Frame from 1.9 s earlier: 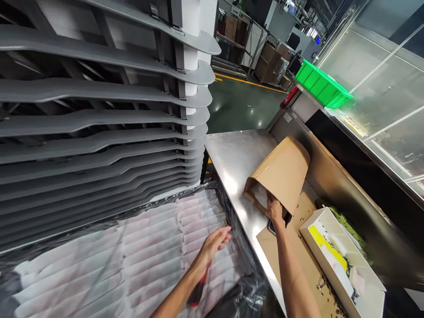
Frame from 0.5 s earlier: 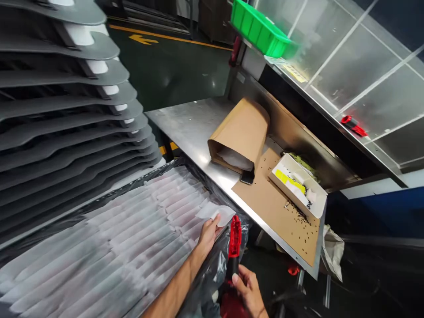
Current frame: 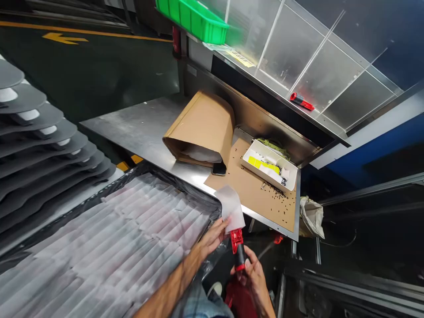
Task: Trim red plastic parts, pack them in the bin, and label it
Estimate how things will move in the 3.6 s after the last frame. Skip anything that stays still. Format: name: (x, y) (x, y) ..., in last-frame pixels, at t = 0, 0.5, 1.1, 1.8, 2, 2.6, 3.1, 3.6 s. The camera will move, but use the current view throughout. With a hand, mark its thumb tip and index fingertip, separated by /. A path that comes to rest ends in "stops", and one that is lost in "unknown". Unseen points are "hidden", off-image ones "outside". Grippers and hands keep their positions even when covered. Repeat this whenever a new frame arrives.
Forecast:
red and black plastic part: (238, 252) (245, 246) (240, 248) (225, 243) (225, 237) (236, 235) (244, 241) (252, 245)
white protective sleeve: (231, 208) (241, 223) (239, 238) (223, 238) (224, 235) (235, 233) (244, 240) (248, 241)
left hand: (235, 218)/(234, 219) (247, 236)/(248, 240) (238, 236)/(244, 245) (222, 235)/(225, 235) (225, 236)/(229, 233) (228, 229)/(235, 229) (234, 231)/(241, 230) (220, 220)/(232, 216)
right hand: (246, 259)/(239, 249) (254, 252)/(243, 242) (250, 241)/(247, 249) (235, 248)/(235, 245) (231, 249)/(239, 248) (251, 254)/(252, 251) (256, 259)/(257, 251) (263, 268)/(267, 252)

